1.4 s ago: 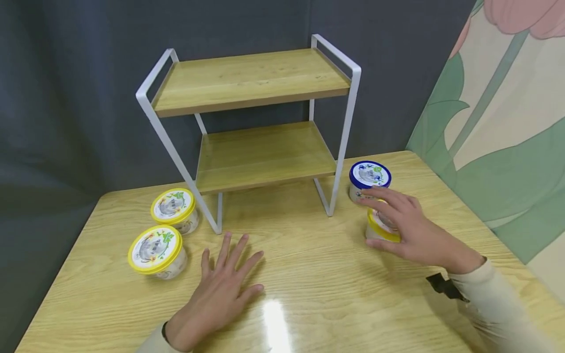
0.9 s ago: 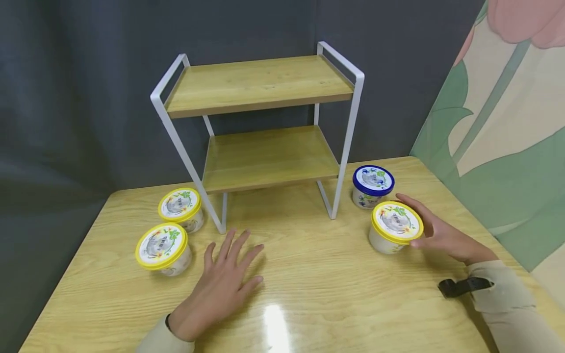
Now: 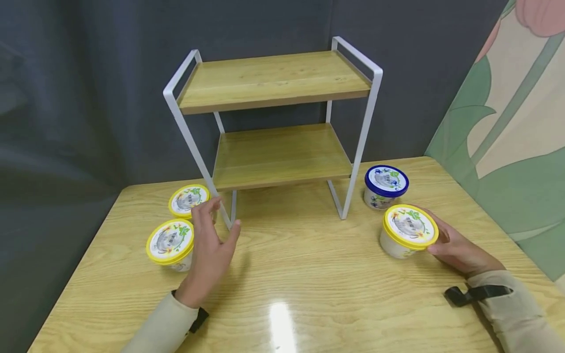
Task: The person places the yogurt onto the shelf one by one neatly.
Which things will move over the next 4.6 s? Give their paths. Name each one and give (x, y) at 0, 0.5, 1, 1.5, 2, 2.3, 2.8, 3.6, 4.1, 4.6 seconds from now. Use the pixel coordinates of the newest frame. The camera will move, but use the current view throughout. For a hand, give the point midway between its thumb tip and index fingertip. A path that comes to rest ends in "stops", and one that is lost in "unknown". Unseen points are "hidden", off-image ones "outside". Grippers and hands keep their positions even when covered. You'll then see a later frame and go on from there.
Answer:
yogurt tub with yellow lid: (409, 231) (408, 231) (402, 227) (396, 224) (367, 211) (344, 184) (321, 162) (318, 154) (320, 151) (320, 148)
left hand: (237, 211) (220, 186) stops
right hand: (422, 226) (421, 225) (415, 223) (410, 220) (382, 207) (359, 181) (339, 159) (352, 155) (329, 173) (334, 169)

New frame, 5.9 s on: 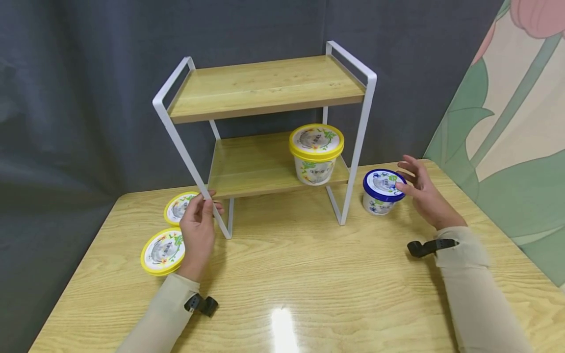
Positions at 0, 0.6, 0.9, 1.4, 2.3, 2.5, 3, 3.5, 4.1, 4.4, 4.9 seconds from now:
yogurt tub with blue lid: (383, 191) (382, 191) (381, 192) (380, 192) (381, 192) (381, 192) (382, 191) (383, 192) (391, 185) (388, 181) (388, 167)
right hand: (406, 169) (395, 185) (394, 186) (395, 186) (395, 186) (396, 185) (397, 184) (395, 186) (404, 177) (402, 174) (405, 157)

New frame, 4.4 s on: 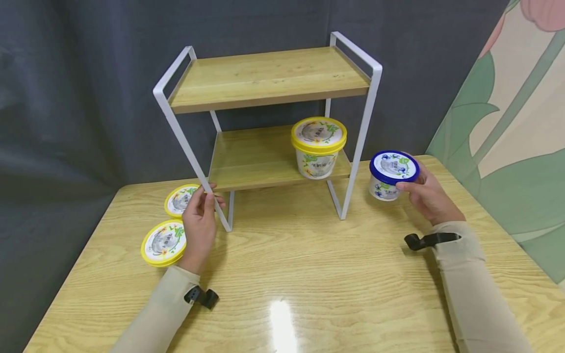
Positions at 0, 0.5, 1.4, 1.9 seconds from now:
yogurt tub with blue lid: (392, 175) (396, 157) (408, 151) hidden
right hand: (404, 169) (408, 152) (423, 142) unknown

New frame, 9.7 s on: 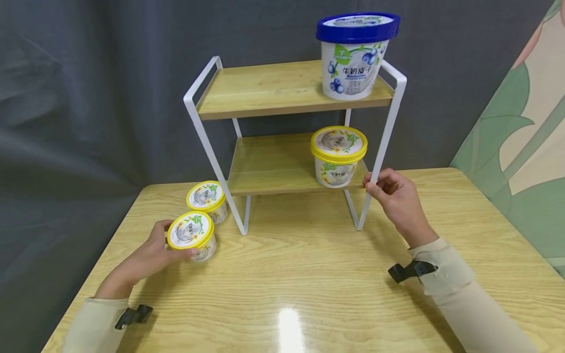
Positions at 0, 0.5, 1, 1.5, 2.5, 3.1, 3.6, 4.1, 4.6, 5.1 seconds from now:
yogurt tub with yellow lid: (192, 236) (192, 236) (191, 236) (192, 234) (191, 230) (186, 221) (196, 225) (212, 218) (229, 201) (248, 186)
left hand: (191, 235) (190, 237) (191, 232) (192, 231) (192, 226) (185, 215) (195, 220) (213, 214) (229, 199) (247, 185)

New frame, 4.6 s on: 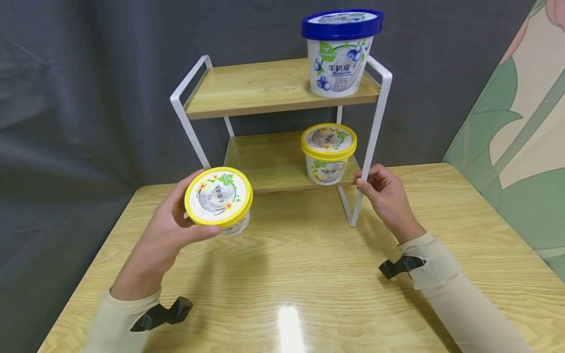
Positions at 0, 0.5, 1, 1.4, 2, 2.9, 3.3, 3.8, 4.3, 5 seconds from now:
yogurt tub with yellow lid: (220, 200) (238, 185) (251, 178) (254, 174) (255, 162) stops
left hand: (219, 198) (238, 183) (248, 175) (250, 169) (250, 156) (251, 157) (241, 171) (239, 200) (260, 245) (244, 257)

